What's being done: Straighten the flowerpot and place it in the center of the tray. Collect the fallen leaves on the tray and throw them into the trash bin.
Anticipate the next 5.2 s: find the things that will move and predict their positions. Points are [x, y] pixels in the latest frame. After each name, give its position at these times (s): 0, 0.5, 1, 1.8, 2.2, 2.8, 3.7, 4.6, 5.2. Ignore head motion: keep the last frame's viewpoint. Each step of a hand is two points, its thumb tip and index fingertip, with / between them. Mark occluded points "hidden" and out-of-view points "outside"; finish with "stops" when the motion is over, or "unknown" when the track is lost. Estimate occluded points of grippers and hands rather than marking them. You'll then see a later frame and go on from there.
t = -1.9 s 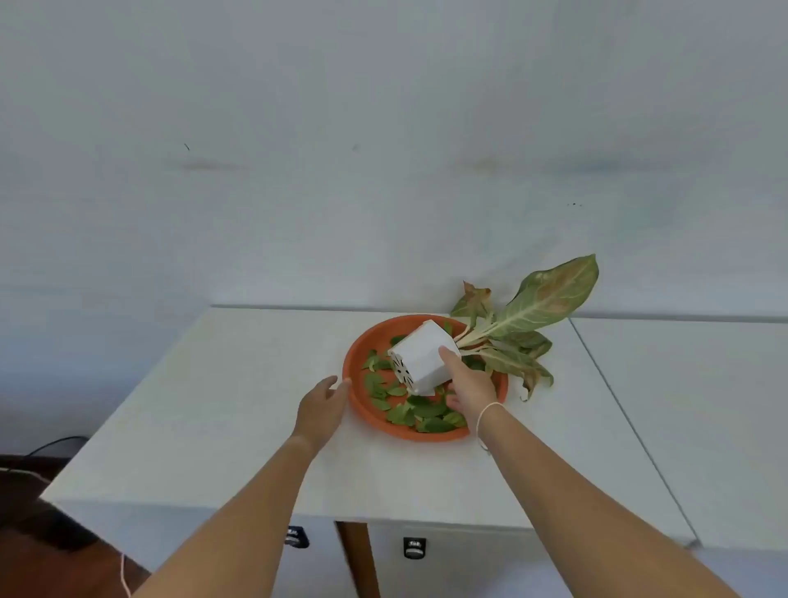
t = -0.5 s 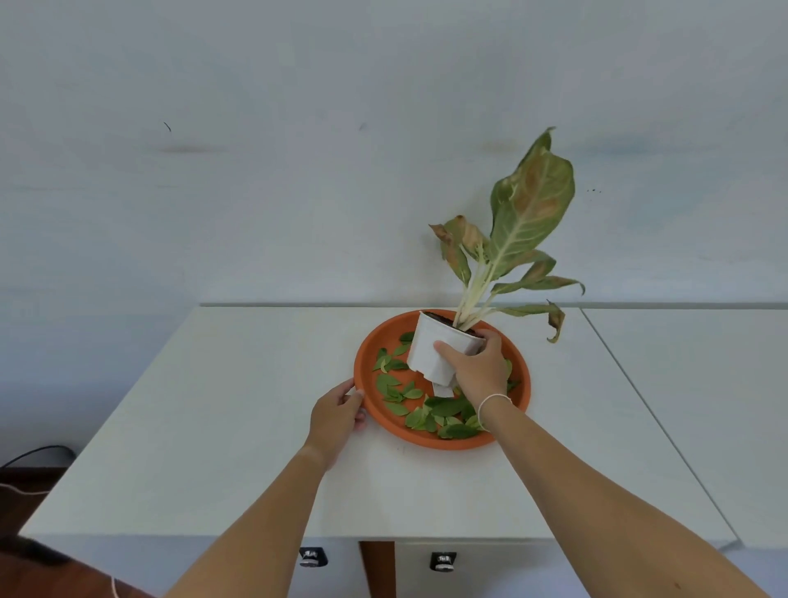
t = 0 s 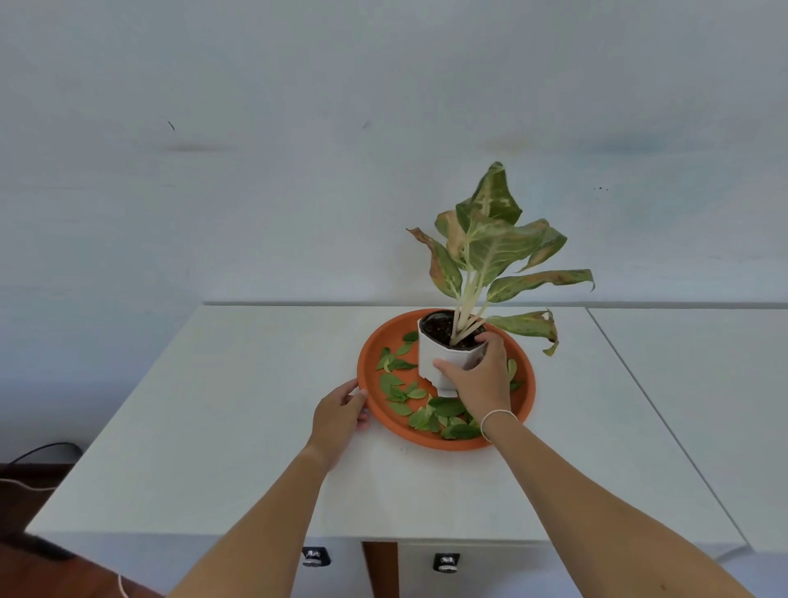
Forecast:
white flowerpot with leafy plant: [451, 346] [446, 352] [447, 354] [447, 354] [448, 353] [450, 355] [445, 339] [446, 349] [461, 359]
left hand: [358, 389]/[367, 375] [359, 390]/[367, 377] [365, 392]/[354, 374] [433, 388]/[416, 346] [463, 369]/[417, 321] [467, 367]/[425, 330] [461, 351]/[431, 318] [462, 358]/[428, 325] [477, 374]/[443, 330]
right hand: [435, 360]/[471, 337] [431, 372]/[469, 341] [451, 382]/[492, 344] [459, 405]/[463, 380] [454, 408]/[459, 384] [458, 406]/[459, 386] [462, 406]/[465, 393] [489, 389]/[480, 399] [509, 392]/[502, 397]

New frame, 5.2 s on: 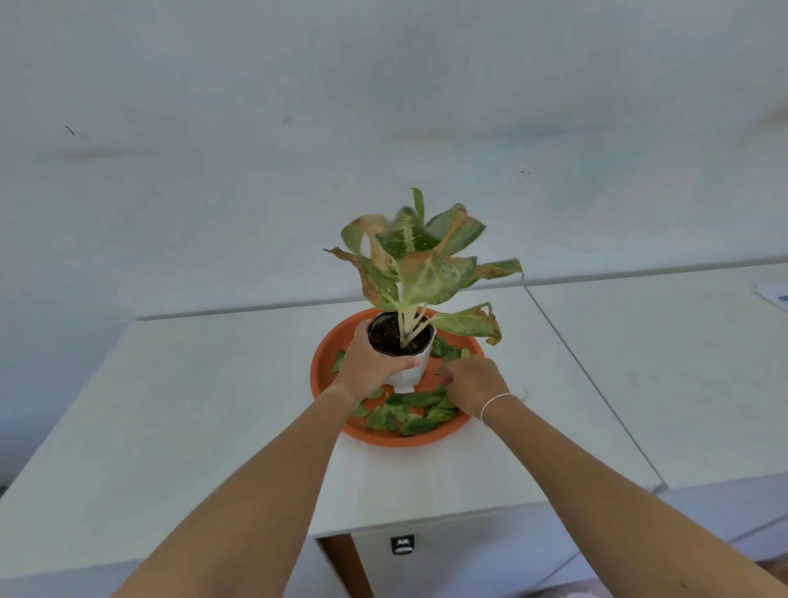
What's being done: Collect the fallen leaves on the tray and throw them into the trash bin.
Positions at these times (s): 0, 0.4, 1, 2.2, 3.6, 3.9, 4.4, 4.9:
bunch of green fallen leaves: [409, 413] [409, 413] [395, 411] [427, 406] [444, 397] [500, 394] [709, 486] outside
left hand: [418, 359]/[385, 321] [393, 404]/[371, 353] [379, 415]/[371, 395] [421, 417]/[392, 407] [414, 401]/[413, 401] [477, 399]/[475, 402] [653, 490]/[661, 491] outside
right hand: [451, 373]/[447, 380] [408, 410]/[436, 378] [419, 417]/[418, 400] [459, 388]/[457, 386] [457, 394]/[451, 384] [506, 393]/[498, 384] [699, 484]/[686, 469] outside

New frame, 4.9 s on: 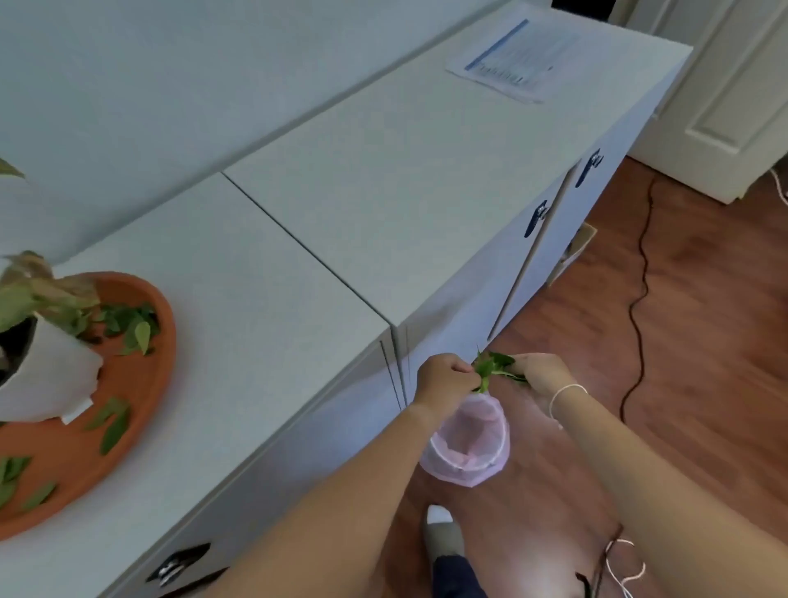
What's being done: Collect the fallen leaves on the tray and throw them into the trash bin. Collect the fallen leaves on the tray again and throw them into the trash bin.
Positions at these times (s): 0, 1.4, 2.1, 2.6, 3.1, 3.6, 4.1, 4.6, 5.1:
bunch of green fallen leaves: [490, 367] [469, 426] [462, 436] stops
bunch of green fallen leaves: [15, 476] [15, 476] [15, 476] [15, 476] [15, 476] [73, 447] [10, 481] outside outside
left hand: [472, 385]/[474, 383] [464, 399]/[477, 397] [475, 331]/[470, 310] [198, 311]/[207, 281] outside/[9, 426] [66, 473]/[45, 441] [3, 471]/[20, 481] outside [10, 444]/[33, 451]
right hand: [504, 374]/[500, 367] [492, 407]/[484, 400] [516, 325]/[510, 315] [254, 251]/[247, 232] [78, 383]/[71, 363] [115, 436]/[97, 409] [110, 407]/[112, 413] stops

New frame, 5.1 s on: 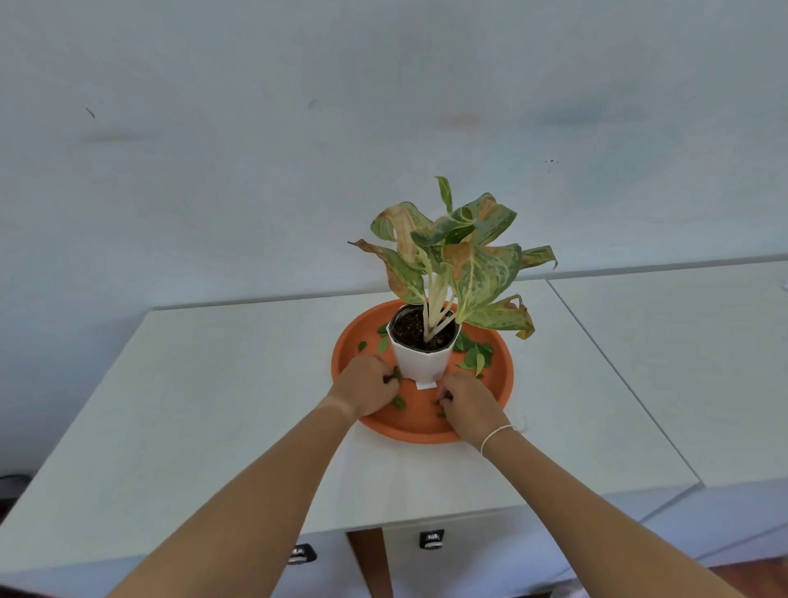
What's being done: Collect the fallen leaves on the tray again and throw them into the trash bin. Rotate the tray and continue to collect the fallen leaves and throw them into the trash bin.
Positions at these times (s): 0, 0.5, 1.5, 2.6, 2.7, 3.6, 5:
bunch of green fallen leaves: [394, 388] [407, 396] [413, 397] [520, 406] [568, 415] outside outside
left hand: [391, 381]/[388, 392] [394, 397]/[398, 403] [401, 394]/[414, 400] [500, 398]/[509, 417] [542, 403]/[553, 421] outside outside/[784, 572]
right hand: [450, 398]/[441, 402] [451, 400]/[443, 403] [445, 400]/[440, 403] [562, 389]/[555, 384] [607, 403]/[602, 397] outside outside

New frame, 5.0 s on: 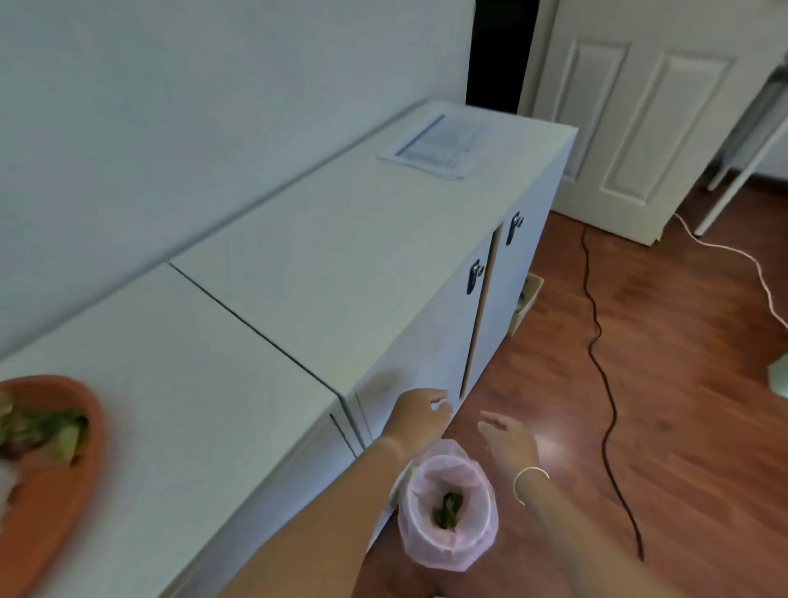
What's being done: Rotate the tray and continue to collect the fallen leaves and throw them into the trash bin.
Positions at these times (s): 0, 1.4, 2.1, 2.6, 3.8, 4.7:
round orange tray: [31, 475] outside outside outside outside outside
left hand: [446, 402]/[448, 394] outside outside outside outside outside
right hand: [481, 426]/[477, 415] [85, 458]/[80, 470] [5, 522]/[13, 535] [48, 486]/[30, 511] [54, 538]/[36, 549] outside/[18, 442]

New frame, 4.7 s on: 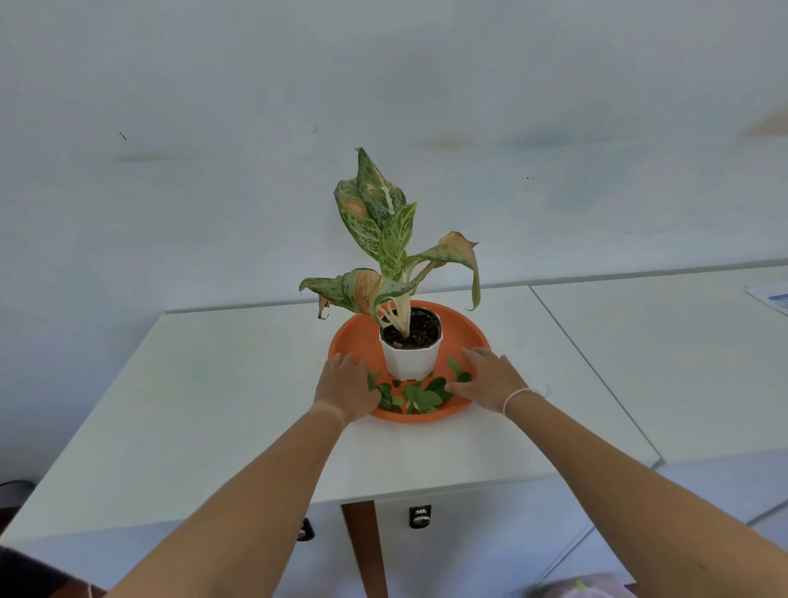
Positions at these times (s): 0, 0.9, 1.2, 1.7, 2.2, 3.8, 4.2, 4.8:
bunch of green fallen leaves: [416, 396] [413, 394] [417, 388] [419, 392] [450, 366] [454, 356] [447, 368] [421, 399]
left hand: [377, 386]/[365, 365] [394, 396]/[381, 395] [387, 389]/[395, 387] [388, 393]/[402, 404] [386, 385]/[403, 382] unknown
right hand: [444, 383]/[461, 345] [418, 405]/[432, 375] [430, 388]/[429, 376] [434, 379]/[428, 387] [472, 364]/[458, 367] [467, 349]/[456, 354] [458, 355]/[457, 360] [439, 385]/[439, 396]

